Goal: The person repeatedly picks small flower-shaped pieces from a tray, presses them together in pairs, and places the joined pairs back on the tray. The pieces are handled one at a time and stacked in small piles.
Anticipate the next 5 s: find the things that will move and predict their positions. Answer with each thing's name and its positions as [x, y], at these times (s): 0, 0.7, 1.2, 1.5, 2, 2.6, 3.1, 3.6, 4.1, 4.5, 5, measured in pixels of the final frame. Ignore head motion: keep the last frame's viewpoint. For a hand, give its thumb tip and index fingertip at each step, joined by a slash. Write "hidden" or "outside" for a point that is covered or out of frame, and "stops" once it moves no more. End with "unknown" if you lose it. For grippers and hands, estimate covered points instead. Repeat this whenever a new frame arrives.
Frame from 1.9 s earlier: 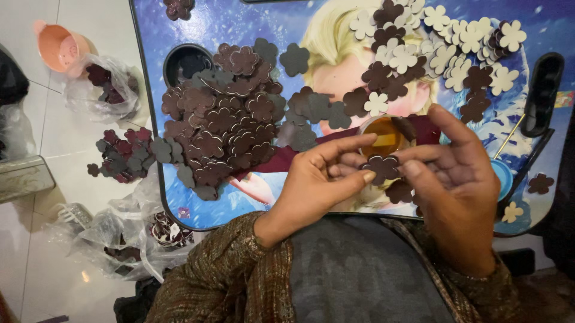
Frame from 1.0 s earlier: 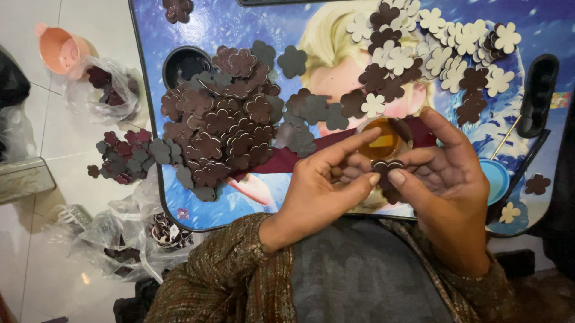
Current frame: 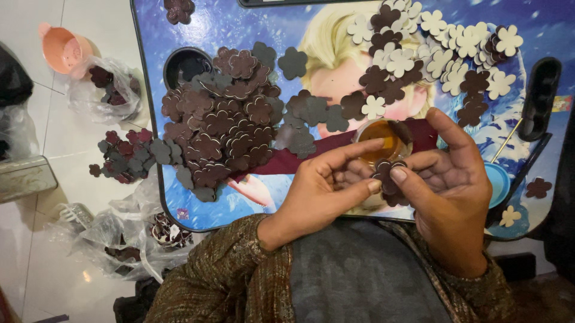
brown layered flower pair: [389, 175] [381, 169] [314, 111] [234, 114] [250, 106] hidden hidden hidden hidden hidden hidden
brown flower cutout with white back: [474, 104] [474, 104] [474, 104] [474, 104] [469, 108] [379, 170] [336, 145] [339, 143] [356, 150] [373, 165] [373, 166]
left hand: [372, 188]/[379, 144] [363, 178]/[367, 137] [305, 132]/[299, 99] [242, 99]/[230, 69] [262, 101]/[242, 72] [367, 176]/[375, 133] [329, 149]/[332, 119] [329, 148]/[331, 118] [341, 154]/[341, 121] [354, 165]/[361, 126] [355, 165]/[362, 127]
right hand: [401, 173]/[432, 115] [442, 157]/[473, 114] [510, 133]/[506, 120] [509, 125]/[572, 91] [459, 124]/[507, 69] [382, 184]/[392, 170] [361, 171]/[382, 140] [372, 186]/[394, 154] [395, 232]/[389, 211] [394, 182]/[381, 172] [389, 178]/[377, 170]

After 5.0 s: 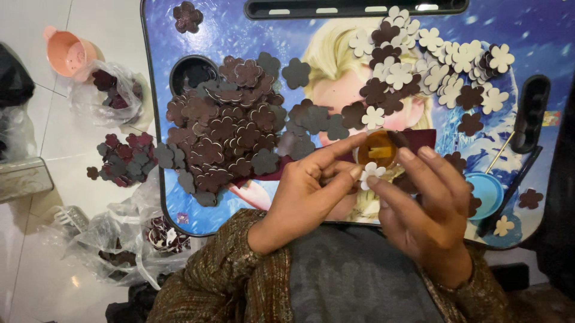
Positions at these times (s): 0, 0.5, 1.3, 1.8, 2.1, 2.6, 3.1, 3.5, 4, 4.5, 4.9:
brown flower cutout with white back: [372, 175] [372, 178] [367, 205] [400, 191] [399, 189] [399, 183] [392, 192] [378, 196] [370, 202] [368, 201] [368, 195]
dark brown flower cutout: [289, 144] [289, 144] [289, 144] [297, 145] [302, 146] [310, 148] [362, 170] [366, 188] [369, 201] [366, 201] [367, 195]
left hand: [354, 174]/[362, 137] [356, 174]/[362, 137] [359, 199]/[367, 186] [311, 170]/[308, 155] [311, 166]/[309, 150] [307, 160]/[304, 153] [338, 165]/[343, 164] [353, 180]/[370, 171] [354, 190]/[374, 187] [351, 184]/[369, 168] [360, 196]/[369, 160]
right hand: [387, 187]/[375, 179] [423, 190]/[408, 181] [380, 213]/[405, 189] [415, 198]/[447, 174] [414, 194]/[446, 170] [415, 189]/[454, 159] [413, 188]/[432, 142] [395, 193]/[413, 139] [386, 199]/[402, 141] [382, 199]/[403, 140] [390, 193]/[414, 138]

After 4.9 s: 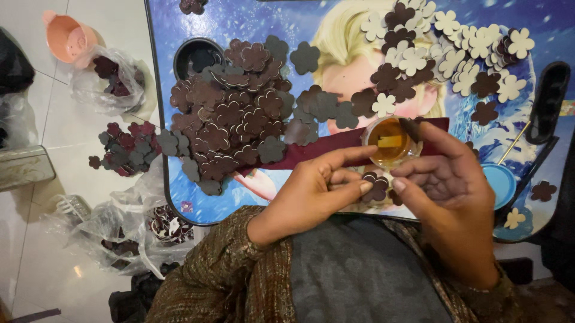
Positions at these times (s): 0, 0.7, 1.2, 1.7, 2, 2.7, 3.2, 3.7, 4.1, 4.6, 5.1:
brown flower cutout with white back: [376, 186] [374, 179] [376, 176] [380, 175] [381, 173] [382, 177] [381, 177] [381, 175] [384, 173] [381, 178] [376, 161]
dark brown flower cutout: [375, 185] [374, 178] [376, 176] [380, 174] [381, 172] [382, 176] [381, 177] [381, 174] [384, 172] [381, 177] [376, 160]
left hand: [367, 187]/[376, 150] [368, 188]/[369, 134] [368, 184]/[366, 131] [360, 172]/[357, 121] [365, 188]/[361, 129] [368, 189]/[362, 127] [369, 192]/[364, 129] [365, 186]/[361, 128] [368, 184]/[364, 125] [375, 179]/[370, 118] [367, 164]/[356, 113]
right hand: [398, 184]/[424, 128] [389, 189]/[418, 126] [387, 184]/[415, 126] [393, 179]/[420, 125] [394, 179]/[420, 125] [400, 179]/[420, 125] [386, 179]/[409, 125] [424, 164]/[436, 121] [399, 175]/[421, 124] [394, 181]/[418, 123] [386, 179]/[423, 120]

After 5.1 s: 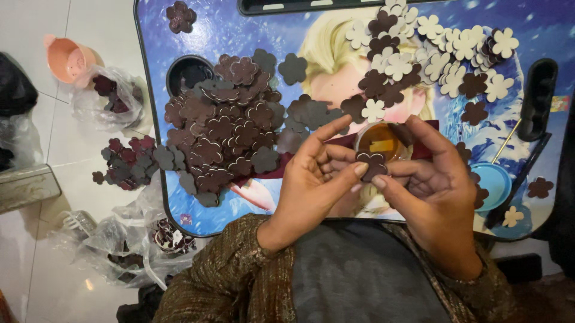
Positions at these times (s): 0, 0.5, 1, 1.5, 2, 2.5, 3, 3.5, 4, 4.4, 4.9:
brown flower cutout with white back: [371, 165] [372, 168] [368, 173] [376, 175] [281, 96] hidden hidden hidden hidden hidden hidden
dark brown flower cutout: [371, 164] [372, 168] [368, 172] [376, 174] [281, 96] hidden hidden hidden hidden hidden hidden
brown flower cutout with white back: [473, 84] [473, 84] [473, 84] [473, 84] [473, 84] [473, 84] [471, 83] [500, 105] [394, 196] [367, 186] [334, 156]
left hand: [361, 169]/[349, 119] [365, 176]/[355, 123] [368, 178]/[360, 125] [370, 189]/[365, 131] [285, 102]/[274, 73] [300, 155]/[294, 137] [291, 158]/[289, 142] [320, 165]/[318, 147] [384, 206]/[388, 168] [353, 188]/[359, 170] [329, 157]/[332, 142]
right hand: [382, 183]/[415, 122] [389, 180]/[422, 120] [380, 182]/[411, 122] [390, 181]/[421, 122] [450, 157]/[502, 109] [479, 108]/[549, 53] [461, 96]/[520, 44] [500, 105]/[562, 65] [409, 187]/[431, 134] [393, 187]/[411, 145] [365, 172]/[383, 142]

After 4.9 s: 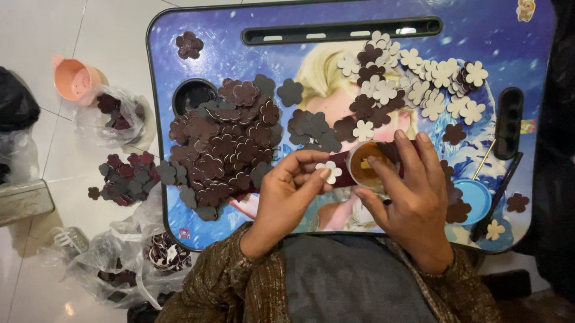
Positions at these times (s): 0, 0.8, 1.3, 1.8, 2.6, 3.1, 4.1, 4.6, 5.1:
brown flower cutout with white back: [329, 171] [338, 171] [363, 185] [366, 186] [365, 204] [381, 207] [381, 197] [387, 198] [393, 197]
left hand: [325, 173]/[327, 159] [327, 173]/[326, 142] [346, 186]/[350, 148] [349, 187]/[352, 147] [350, 198]/[357, 164] [330, 203]/[328, 196] [310, 160]/[306, 154] [347, 147]/[344, 128] [325, 129]/[324, 119]
right hand: [358, 188]/[375, 159] [366, 211]/[378, 189] [385, 204]/[370, 190] [386, 200]/[369, 186] [381, 201]/[400, 179] [398, 210]/[431, 171] [399, 203]/[429, 169] [402, 204]/[436, 167] [409, 203]/[446, 163]

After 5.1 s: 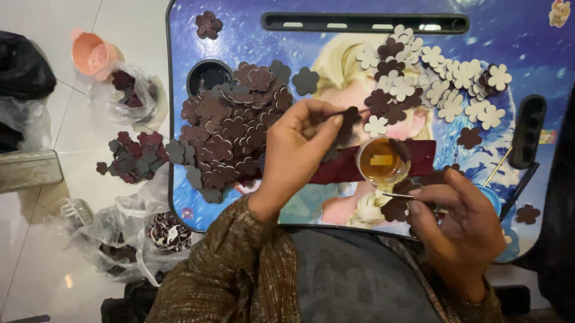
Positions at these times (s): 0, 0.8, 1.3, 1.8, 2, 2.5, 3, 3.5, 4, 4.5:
brown flower cutout with white back: [398, 195] [398, 197] [394, 197] [394, 199] [392, 199] [381, 199] [371, 191] [369, 191] [364, 187] [363, 188]
dark brown flower cutout: [349, 119] [328, 182] [322, 211] [313, 179] [344, 177] [365, 189] [369, 188] [367, 189] [363, 185] [362, 186]
left hand: [335, 121]/[336, 112] [324, 194]/[327, 182] [320, 220]/[324, 208] [306, 183]/[308, 169] [328, 181]/[336, 157] [349, 183]/[364, 172] [352, 183]/[369, 169] [347, 179]/[364, 161] [360, 192]/[361, 156] [357, 192]/[359, 156]
right hand: [413, 204]/[455, 167] [415, 208]/[454, 172] [412, 205]/[443, 176] [412, 204]/[444, 166] [412, 202]/[438, 157] [399, 201]/[414, 154] [392, 192]/[410, 147] [387, 191]/[407, 145] [386, 190]/[407, 146] [378, 197]/[403, 146]

